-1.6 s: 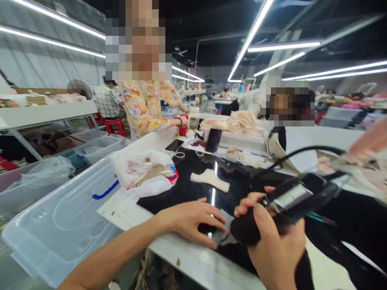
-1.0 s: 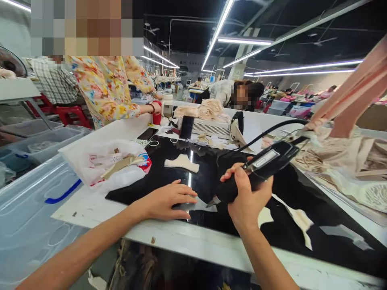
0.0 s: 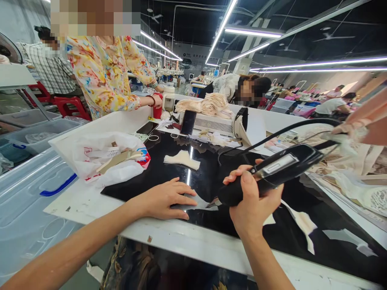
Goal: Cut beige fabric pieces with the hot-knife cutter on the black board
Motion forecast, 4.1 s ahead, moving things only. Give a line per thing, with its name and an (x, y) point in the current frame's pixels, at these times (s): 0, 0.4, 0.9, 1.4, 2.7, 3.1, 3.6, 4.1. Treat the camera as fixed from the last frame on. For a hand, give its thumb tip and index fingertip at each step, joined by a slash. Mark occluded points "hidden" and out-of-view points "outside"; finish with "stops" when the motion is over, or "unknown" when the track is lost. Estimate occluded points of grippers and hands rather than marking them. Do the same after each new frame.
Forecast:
black hot-knife cutter: (269, 174) (269, 175) (273, 176) (279, 177) (313, 163) (313, 163) (313, 163) hidden
translucent grey fabric piece: (200, 203) (198, 204) (199, 204) (201, 204) (185, 159) (183, 161) (182, 162) (187, 162)
left hand: (188, 222)/(199, 210) (187, 222)/(200, 211) (187, 221)/(199, 211) (187, 220)/(199, 209) (182, 156)/(181, 153) (181, 159)/(179, 160) (180, 159)/(180, 160) (184, 157)/(181, 159)
right hand: (239, 170)/(255, 165) (240, 171)/(256, 166) (244, 170)/(260, 165) (249, 172)/(264, 168) (192, 157)/(188, 160) (187, 161)/(186, 163) (189, 161)/(187, 161) (191, 160)/(192, 160)

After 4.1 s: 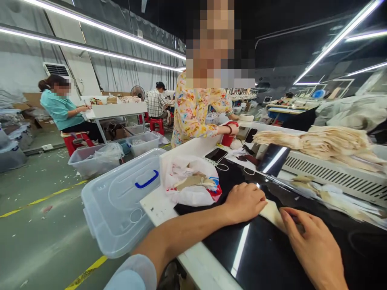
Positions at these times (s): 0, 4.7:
left hand: (268, 204)/(261, 203) outside

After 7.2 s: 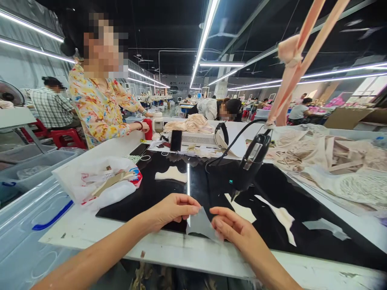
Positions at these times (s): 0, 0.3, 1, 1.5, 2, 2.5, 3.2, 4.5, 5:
translucent grey fabric piece: (201, 224) (195, 220) (187, 217) (184, 224) (185, 210) (187, 206) (185, 204) (188, 208) (188, 208)
left hand: (203, 211)/(199, 212) (191, 210)/(186, 210) (183, 207)/(179, 209) (184, 208)/(183, 210) (183, 211)/(184, 216) (178, 212)/(184, 211) (174, 209)/(179, 208) (174, 208)/(181, 211) (177, 211)/(182, 213)
right hand: (214, 216)/(209, 212) (204, 222)/(204, 230) (196, 222)/(199, 230) (189, 212)/(187, 218) unknown

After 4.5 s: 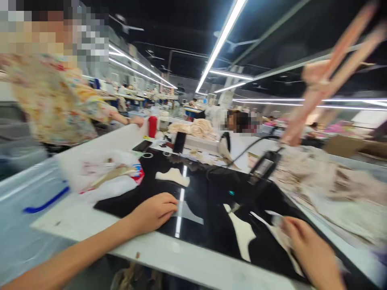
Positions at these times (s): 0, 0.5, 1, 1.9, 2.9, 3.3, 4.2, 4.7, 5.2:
translucent grey fabric piece: hidden hidden hidden hidden hidden hidden hidden (295, 223) (268, 222)
translucent grey fabric piece: hidden hidden hidden (279, 231) hidden hidden (265, 229) (258, 245) (258, 245)

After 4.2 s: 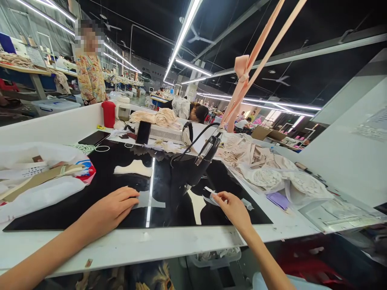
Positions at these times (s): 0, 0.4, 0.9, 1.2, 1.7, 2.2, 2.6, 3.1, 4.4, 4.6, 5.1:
translucent grey fabric piece: hidden (232, 190) (215, 194) (201, 197) (166, 206) (145, 213) (143, 211) (145, 207) (140, 229) (141, 223) (145, 221)
translucent grey fabric piece: (212, 200) (209, 214) stops
left hand: (131, 205)/(139, 204) (131, 205)/(139, 204) (133, 207)/(140, 207) (134, 207)/(141, 207) (148, 214)/(153, 213) (147, 205)/(140, 216) (135, 192)/(126, 206) (132, 190)/(121, 207) (137, 238)/(130, 245) (136, 219)/(135, 222) (147, 212)/(139, 217)
right hand: (213, 193)/(216, 202) (234, 181)/(232, 185) unknown

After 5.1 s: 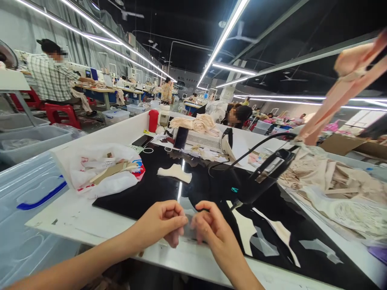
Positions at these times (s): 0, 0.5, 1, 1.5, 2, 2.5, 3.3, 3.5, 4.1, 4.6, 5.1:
translucent grey fabric piece: (189, 229) (186, 207) (184, 207) (184, 207) (187, 208) stops
left hand: (193, 220)/(181, 222) (187, 201)/(184, 202) (182, 204)/(179, 201) (180, 205)/(176, 205) (186, 209)/(185, 209) (187, 211)/(185, 211) (185, 209)/(185, 212) (185, 209)/(186, 212) (186, 211)/(186, 212) (186, 213)/(183, 215) (190, 221)/(187, 212)
right hand: (195, 214)/(193, 213) (194, 204)/(190, 207) (190, 207)/(185, 208) (190, 208)/(186, 208) (190, 208)/(185, 207) (190, 208)/(186, 209) (193, 208)/(185, 201) (194, 211)/(184, 201) (194, 213)/(185, 203) (194, 215)/(187, 205) (196, 216)/(188, 205)

